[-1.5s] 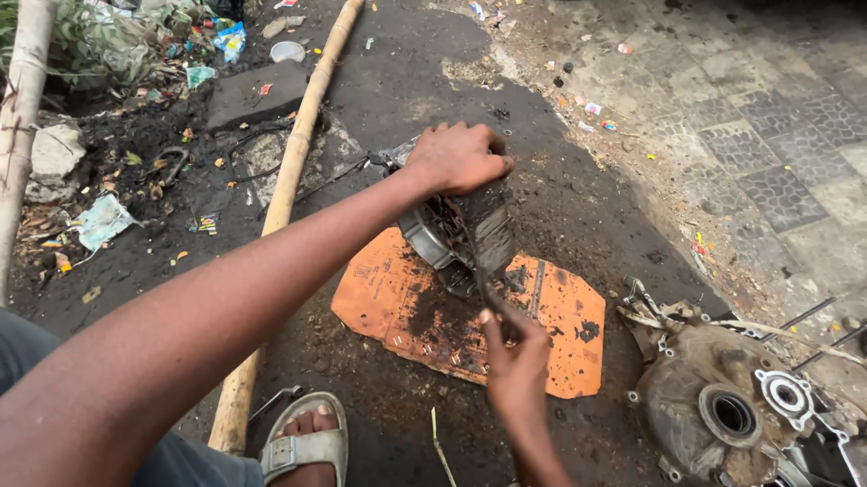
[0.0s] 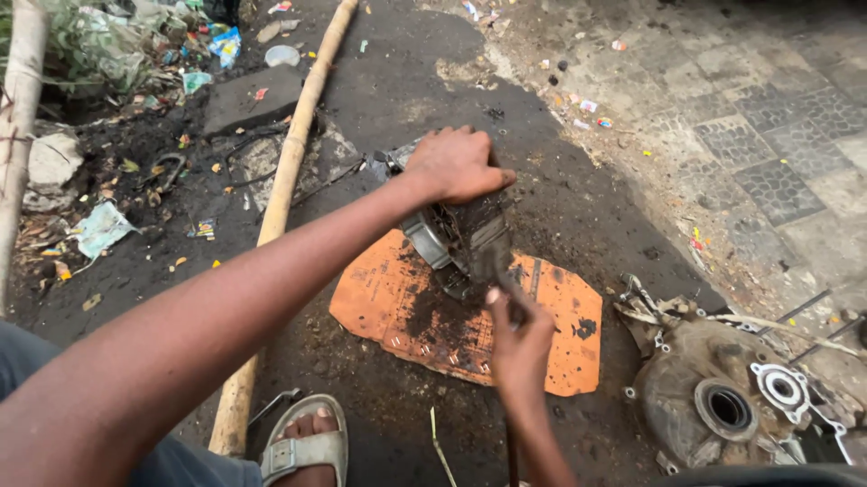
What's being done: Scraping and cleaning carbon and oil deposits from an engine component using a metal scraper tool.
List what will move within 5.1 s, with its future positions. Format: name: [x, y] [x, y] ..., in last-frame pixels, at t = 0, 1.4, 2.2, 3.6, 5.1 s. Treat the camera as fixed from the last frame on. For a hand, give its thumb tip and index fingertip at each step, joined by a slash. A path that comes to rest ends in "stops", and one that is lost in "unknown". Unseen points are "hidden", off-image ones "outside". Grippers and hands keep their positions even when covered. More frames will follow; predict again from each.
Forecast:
greasy finned engine cylinder head: [458, 227] [471, 245] [480, 250] [489, 258] [482, 246]
long flat metal scraper blade with red edge: [509, 295] [521, 320] [532, 314] [511, 328] [494, 334]
left hand: [517, 178]/[479, 177] [486, 234]/[491, 206] [493, 240]/[490, 201] [476, 284]/[512, 227] [450, 280]/[480, 233]
right hand: [506, 288]/[511, 274] [512, 322]/[517, 302] [514, 316]/[517, 294] [501, 335]/[512, 304] [498, 343]/[494, 339]

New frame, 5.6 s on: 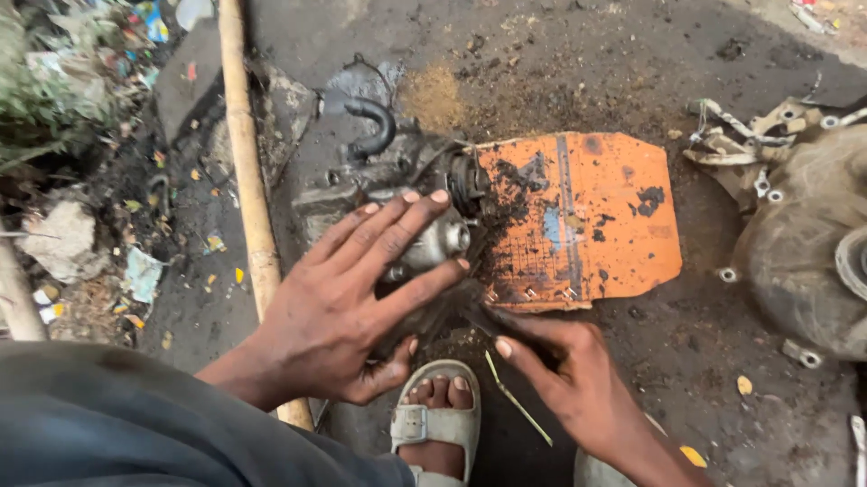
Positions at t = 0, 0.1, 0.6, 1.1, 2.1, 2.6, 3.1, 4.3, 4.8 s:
greasy finned engine cylinder head: [400, 223] [403, 227] [394, 249] [368, 260] [367, 248] [342, 259] [424, 234] [419, 255] [427, 249]
long flat metal scraper blade with red edge: [494, 327] [495, 323] [588, 318] [618, 307] [627, 320] [657, 306] [565, 308] [535, 319] [530, 320]
left hand: [405, 343]/[455, 263] [403, 344]/[455, 263] [380, 320]/[411, 211] [377, 313]/[403, 191] [364, 288]/[381, 172] [366, 323]/[382, 199] [401, 336]/[417, 235] [454, 350]/[472, 237] [470, 368]/[497, 252]
right hand: [499, 341]/[498, 318] [504, 341]/[514, 315] [590, 339]/[599, 302] [619, 356]/[621, 301] [629, 349]/[631, 329] [651, 333]/[671, 278] [563, 323]/[568, 290] [529, 330]/[548, 311] [525, 338]/[533, 328]

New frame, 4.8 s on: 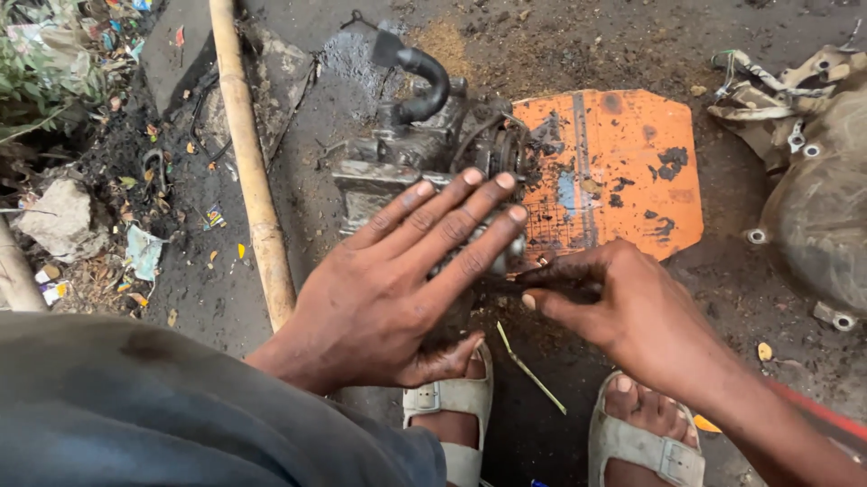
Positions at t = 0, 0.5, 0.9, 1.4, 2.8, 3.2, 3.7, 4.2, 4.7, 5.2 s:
greasy finned engine cylinder head: [433, 210] [442, 212] [442, 212] [450, 207] [408, 177] [399, 175] [398, 180] [395, 179] [407, 180] [415, 178]
long flat metal scraper blade with red edge: [549, 287] [564, 284] [558, 298] [547, 307] [558, 217] [533, 214] [534, 200] [507, 216] [530, 226] [544, 224]
left hand: [484, 337]/[512, 209] [488, 332]/[513, 209] [479, 318]/[507, 203] [468, 275]/[487, 149] [368, 111]/[294, 33] [358, 117]/[275, 48] [368, 124]/[275, 53] [367, 127]/[273, 49] [387, 144]/[302, 40] [400, 167]/[341, 50]
right hand: [543, 305]/[551, 295] [542, 307]/[552, 267] [543, 312]/[551, 275] [537, 315]/[538, 285] [544, 233]/[557, 184] [521, 232]/[544, 176] [513, 229]/[537, 168] [507, 240]/[520, 181] [520, 261]/[529, 196] [534, 241]/[534, 204]

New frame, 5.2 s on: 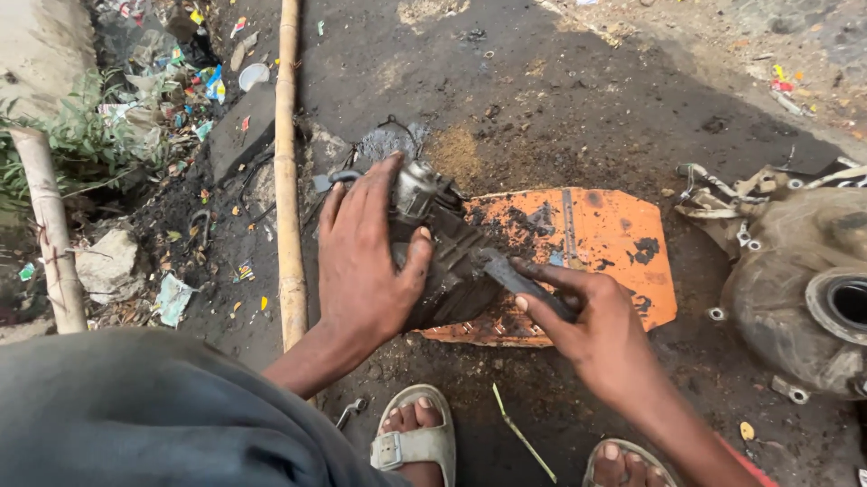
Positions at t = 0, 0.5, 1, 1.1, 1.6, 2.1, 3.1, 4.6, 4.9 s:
greasy finned engine cylinder head: [431, 246] [436, 251] [452, 246] [456, 247] [455, 242] [458, 241] [460, 253] [438, 252] [433, 254]
long flat metal scraper blade with red edge: [531, 291] [528, 290] [543, 314] [546, 310] [538, 317] [540, 307] [538, 307] [697, 344] [663, 342]
left hand: [420, 237]/[387, 155] [435, 251]/[413, 164] [452, 238]/[440, 156] [454, 241]/[444, 157] [451, 237]/[439, 155] [451, 234]/[436, 153] [457, 243]/[438, 158] [436, 245]/[410, 162] [436, 246]/[410, 164]
right hand: [522, 304]/[524, 275] [516, 303]/[530, 277] [538, 327]/[541, 312] [541, 319]/[541, 306] [537, 331]/[530, 313] [536, 320]/[534, 299] [530, 319]/[523, 292] [651, 326]/[697, 384] [632, 345]/[667, 372]

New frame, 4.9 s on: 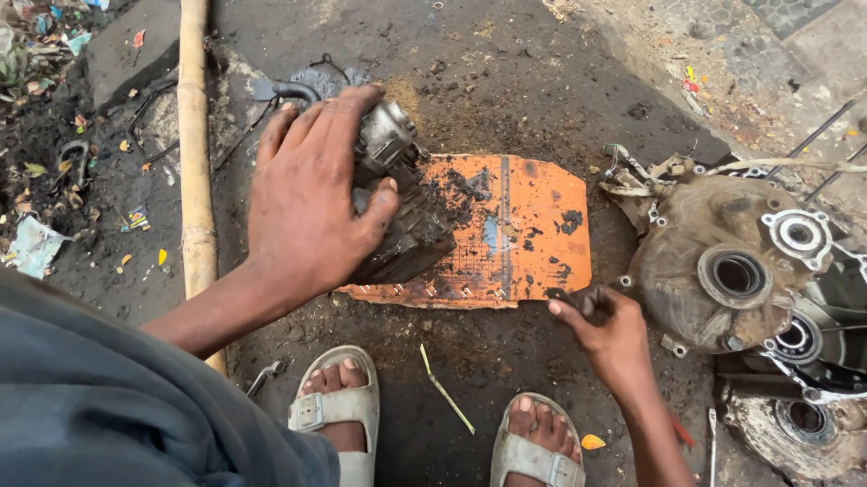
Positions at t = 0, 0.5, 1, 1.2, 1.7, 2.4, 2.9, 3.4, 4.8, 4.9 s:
greasy finned engine cylinder head: [386, 196] [383, 196] [377, 198] [375, 199] [372, 202] [370, 202] [369, 202] [371, 192] [388, 192] [392, 191]
long flat metal scraper blade with red edge: [583, 300] [596, 304] [624, 321] [614, 329] [590, 349] [583, 327] [594, 359] [574, 315] [478, 236] [472, 244]
right hand: [556, 303]/[583, 326] [567, 291]/[583, 328] [601, 285]/[605, 337] [599, 287]/[605, 335] [604, 298]/[605, 350] [589, 315]/[579, 332] [589, 317]/[589, 346] [562, 318]/[579, 299] [483, 249]/[496, 240] [481, 255]/[491, 244]

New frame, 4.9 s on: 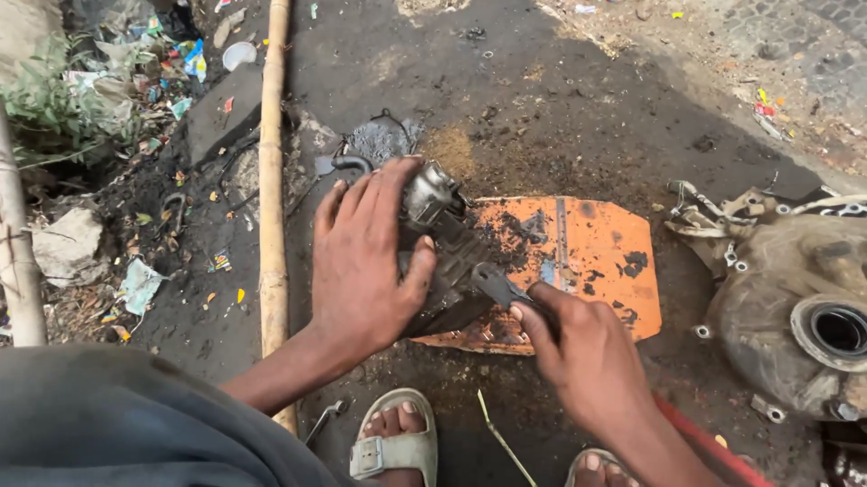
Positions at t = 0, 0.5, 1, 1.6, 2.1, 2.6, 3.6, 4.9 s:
greasy finned engine cylinder head: [429, 250] [439, 248] [436, 242] [429, 224] [440, 223] [443, 218] [442, 220] [444, 227]
long flat metal scraper blade with red edge: [512, 294] [498, 315] [496, 299] [514, 302] [502, 304] [504, 295] [516, 284] [521, 287]
left hand: [425, 248]/[406, 161] [427, 235]/[407, 151] [426, 224]/[399, 141] [457, 172]/[435, 121] [437, 175]/[443, 167] [437, 169]/[443, 171] [434, 170]/[446, 171] [437, 179]/[437, 175]
right hand: [520, 307]/[532, 293] [501, 323]/[520, 339] [502, 300]/[526, 333] [506, 321]/[506, 288] [489, 320]/[484, 296] [493, 304]/[486, 274] [495, 287]/[484, 269] [511, 292]/[514, 273]

